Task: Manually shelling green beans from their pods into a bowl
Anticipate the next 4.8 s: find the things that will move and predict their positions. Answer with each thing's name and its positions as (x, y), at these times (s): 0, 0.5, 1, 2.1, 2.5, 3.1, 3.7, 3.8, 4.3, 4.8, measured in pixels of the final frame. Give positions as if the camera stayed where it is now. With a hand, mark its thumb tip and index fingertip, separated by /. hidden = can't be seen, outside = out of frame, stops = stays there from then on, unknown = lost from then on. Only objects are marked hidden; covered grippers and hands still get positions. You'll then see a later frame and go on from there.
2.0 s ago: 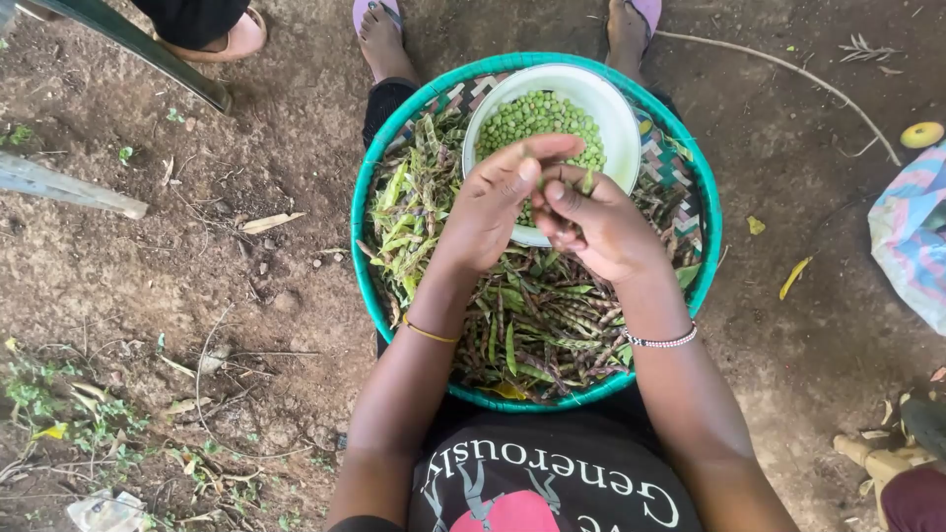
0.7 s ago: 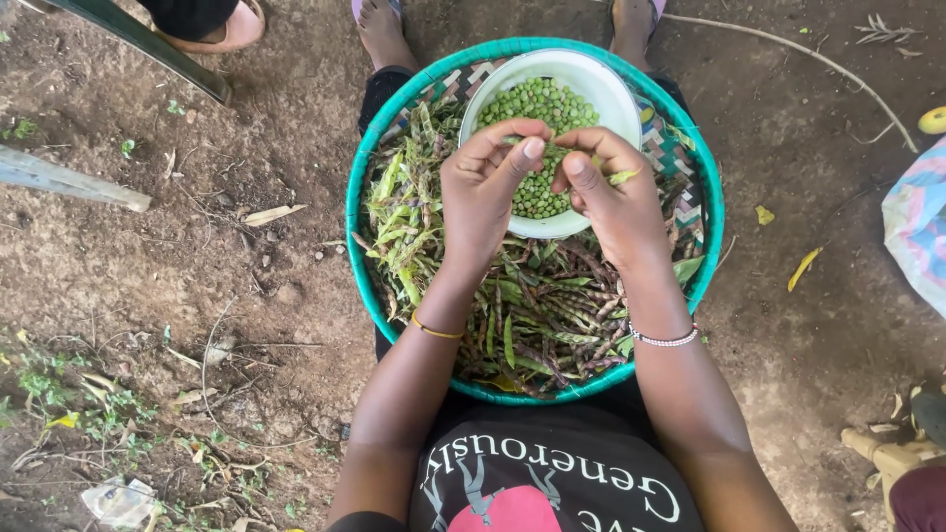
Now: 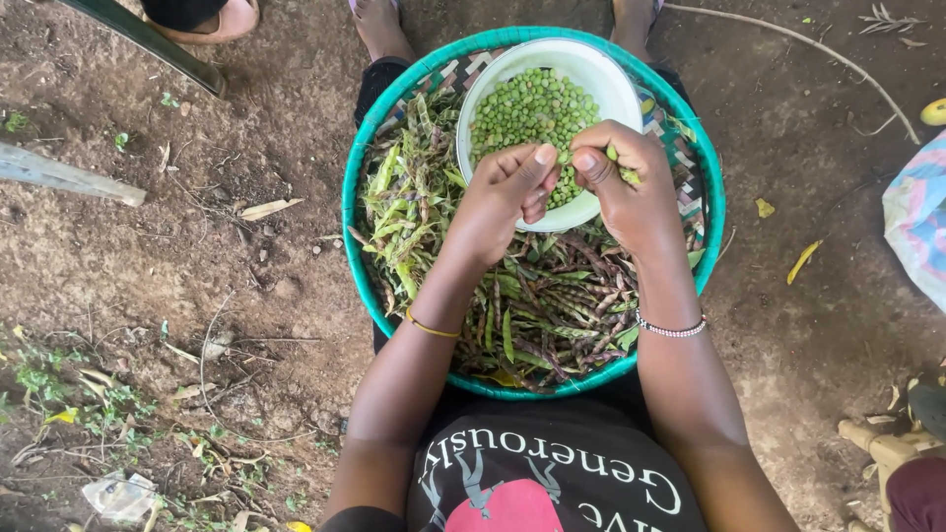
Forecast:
handful of green bean pods: (621, 168) (617, 168) (604, 175) (598, 153) (595, 172) (610, 157) (617, 150) (615, 151) (600, 156) (617, 148)
left hand: (545, 144)/(551, 186) (570, 161)/(567, 147) (537, 139)/(551, 170) (548, 147)/(558, 151) (542, 166)/(550, 186) (571, 177)/(570, 173) (528, 138)/(541, 133) (541, 145)/(552, 138) (540, 141)/(542, 129) (527, 139)/(529, 131)
right hand: (582, 139)/(567, 157) (581, 146)/(573, 174) (566, 161)/(560, 191) (570, 162)/(575, 156) (564, 190)/(563, 181) (577, 148)/(581, 169) (572, 153)/(574, 161) (565, 158)/(569, 160) (552, 165)/(568, 153) (571, 149)/(567, 147)

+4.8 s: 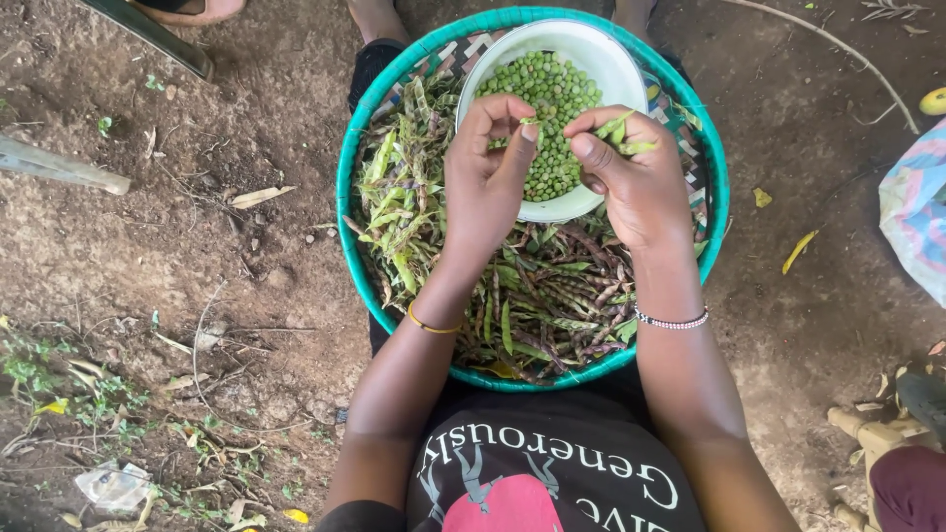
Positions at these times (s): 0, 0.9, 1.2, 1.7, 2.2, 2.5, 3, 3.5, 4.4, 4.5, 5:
left hand: (528, 126)/(530, 118) (516, 135)/(548, 147) (581, 140)/(578, 148) (530, 127)/(548, 160) (574, 147)/(580, 153) (567, 149)/(576, 161) (597, 163)/(589, 136) (592, 162)/(600, 156) (525, 125)/(522, 193) (553, 125)/(564, 157) (584, 127)/(602, 122)
right hand: (573, 136)/(568, 135) (586, 136)/(572, 117) (587, 132)/(576, 123) (587, 138)/(568, 142) (594, 138)/(585, 142) (603, 136)/(588, 151) (627, 121)/(604, 131) (613, 131)/(607, 153) (608, 130)/(596, 129) (606, 132)/(595, 132) (601, 126)/(586, 134)

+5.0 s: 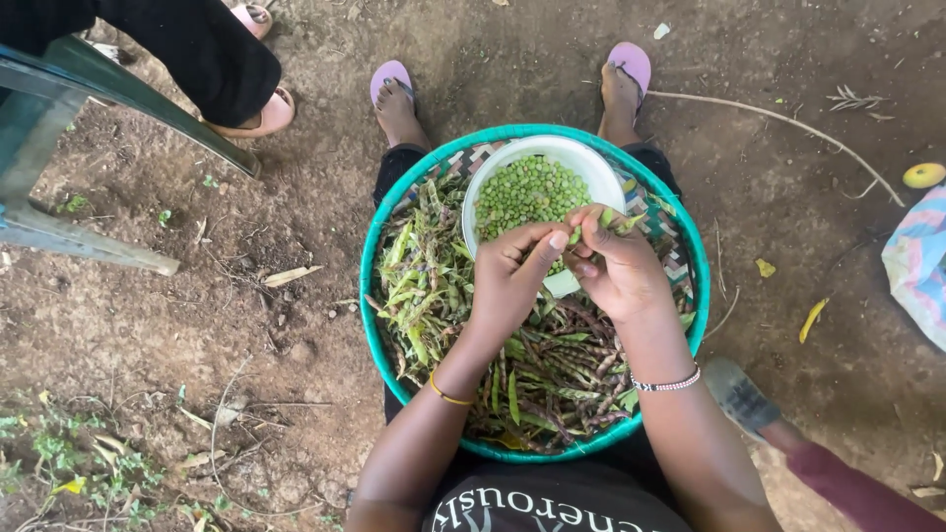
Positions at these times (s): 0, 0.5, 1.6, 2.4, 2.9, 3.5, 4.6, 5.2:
handful of green bean pods: (606, 223) (591, 230) (593, 232) (612, 219) (621, 208) (599, 212) (570, 225) (585, 246)
split bean pod: hidden hidden hidden hidden hidden hidden (541, 214) (508, 206)
left hand: (566, 221)/(581, 216) (551, 232)/(557, 232) (533, 225)/(536, 230) (514, 216)/(519, 220) (431, 270)/(433, 270) (422, 291)/(451, 298) (549, 225)/(552, 230) (508, 209)/(523, 221)
right hand: (587, 216)/(575, 222) (577, 218)/(564, 228) (553, 231)/(552, 224) (581, 211)/(571, 211) (595, 205)/(586, 200) (575, 225)/(569, 193) (553, 244)/(549, 242) (574, 218)/(564, 227)

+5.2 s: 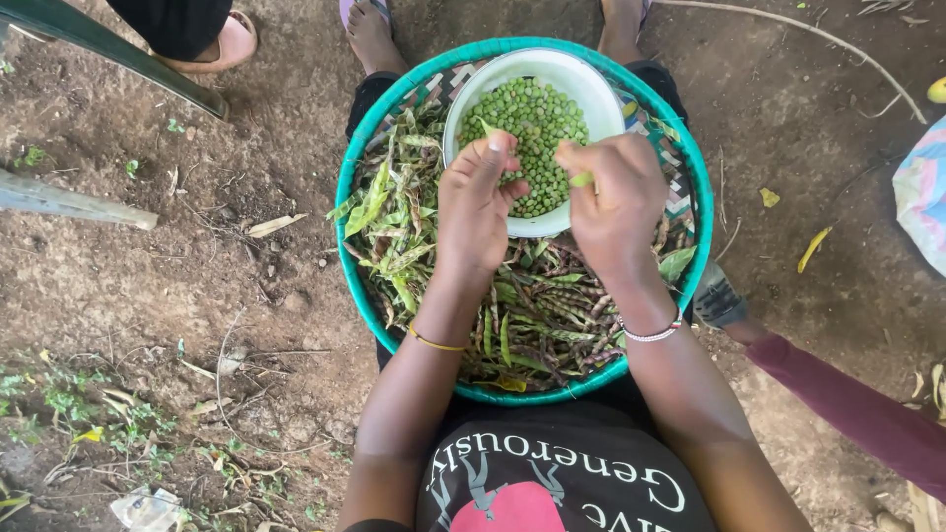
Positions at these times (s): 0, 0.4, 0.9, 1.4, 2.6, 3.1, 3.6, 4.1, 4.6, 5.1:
handful of green bean pods: (581, 179) (502, 308) (583, 162) (589, 164) (581, 154) (593, 143) (582, 152) (576, 161) (576, 171) (565, 163)
split bean pod: (494, 136) (493, 131) (545, 155) (538, 161) (550, 163) (550, 152) (550, 164) (546, 176) (549, 181) (545, 171)
left hand: (494, 140)/(512, 153) (485, 140)/(514, 124) (540, 161)/(570, 140) (526, 150)/(533, 164) (537, 161)/(542, 156) (531, 151)/(548, 146) (548, 169)/(543, 156) (533, 168)/(546, 188) (532, 168)/(543, 206) (527, 160)/(538, 196)
right hand: (568, 147)/(557, 158) (490, 327)/(463, 321) (555, 166)/(539, 151) (554, 158)/(546, 163) (562, 161)/(553, 166) (572, 152)/(566, 155) (559, 157)/(554, 164) (550, 177)/(546, 175) (555, 184)/(557, 186) (561, 157)/(540, 181)

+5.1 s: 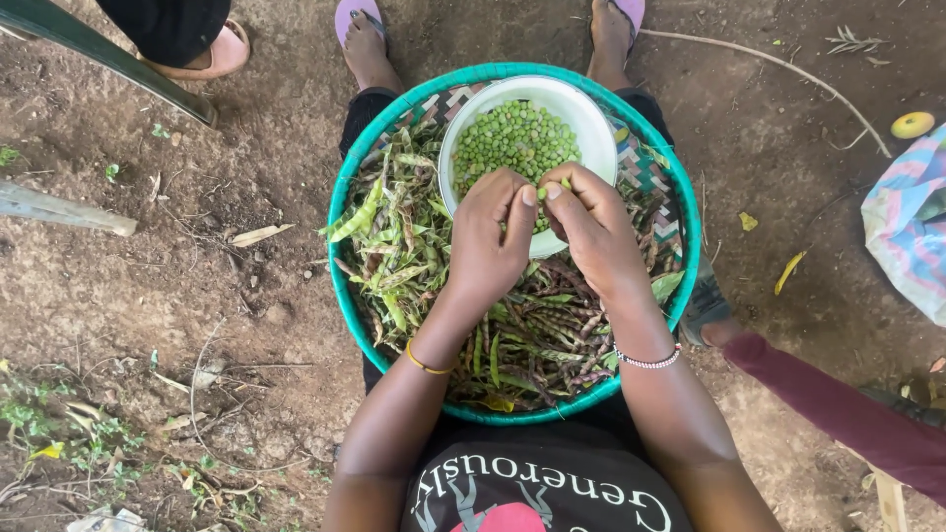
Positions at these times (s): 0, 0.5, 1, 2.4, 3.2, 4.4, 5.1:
handful of green bean pods: (559, 186) (562, 174) (584, 167) (574, 184) (590, 172) (613, 187) (611, 186)
split bean pod: (540, 194) (540, 184) (545, 174) (532, 189) (545, 185) (583, 198) (568, 192)
left hand: (522, 183)/(532, 218) (528, 178)/(529, 210) (530, 160)/(542, 172) (513, 178)/(533, 183) (519, 175)/(544, 179) (588, 210)/(580, 215) (557, 188)/(567, 204)
right hand: (555, 180)/(534, 203) (554, 173)/(534, 176) (554, 178)/(553, 167) (538, 200)/(537, 178) (557, 181)/(551, 176) (577, 186)/(570, 183) (585, 185)/(571, 186)

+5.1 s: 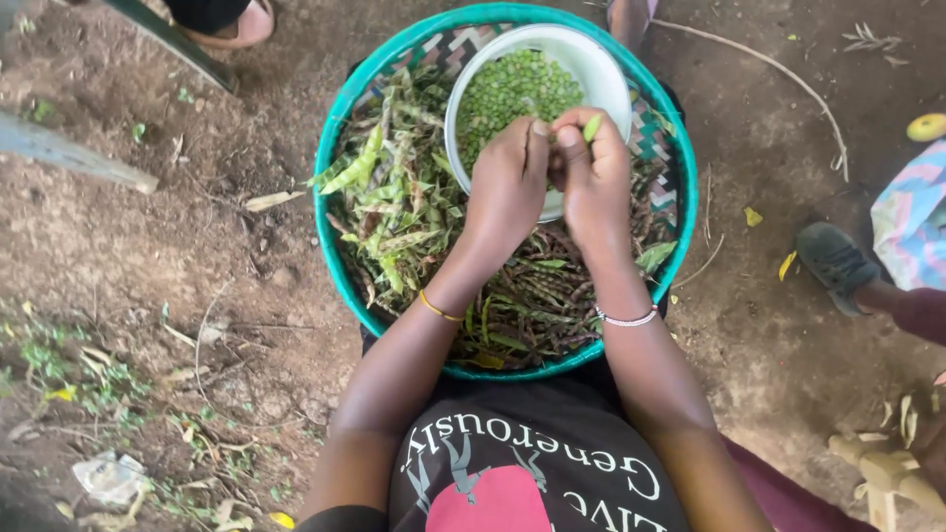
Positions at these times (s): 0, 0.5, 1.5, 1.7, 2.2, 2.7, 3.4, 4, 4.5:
handful of green bean pods: (591, 129) (598, 121) (582, 119) (589, 113) (597, 111) (560, 98) (522, 99) (556, 103) (546, 100)
split bean pod: (550, 133) (564, 131) (543, 124) (536, 110) hidden hidden hidden hidden hidden
left hand: (538, 125)/(550, 147) (562, 135)/(562, 117) (535, 118)/(546, 126) (520, 100)/(528, 116) (422, 200)/(411, 211) (485, 135)/(490, 107) (524, 102)/(533, 106) (533, 118)/(536, 104) (530, 118)/(537, 107)
right hand: (567, 126)/(553, 128) (571, 115)/(564, 121) (548, 126)/(554, 114) (559, 114)/(556, 101) (580, 131)/(580, 84) (557, 122)/(525, 108) (526, 105)/(523, 133) (553, 106)/(555, 97) (539, 109)/(538, 89)

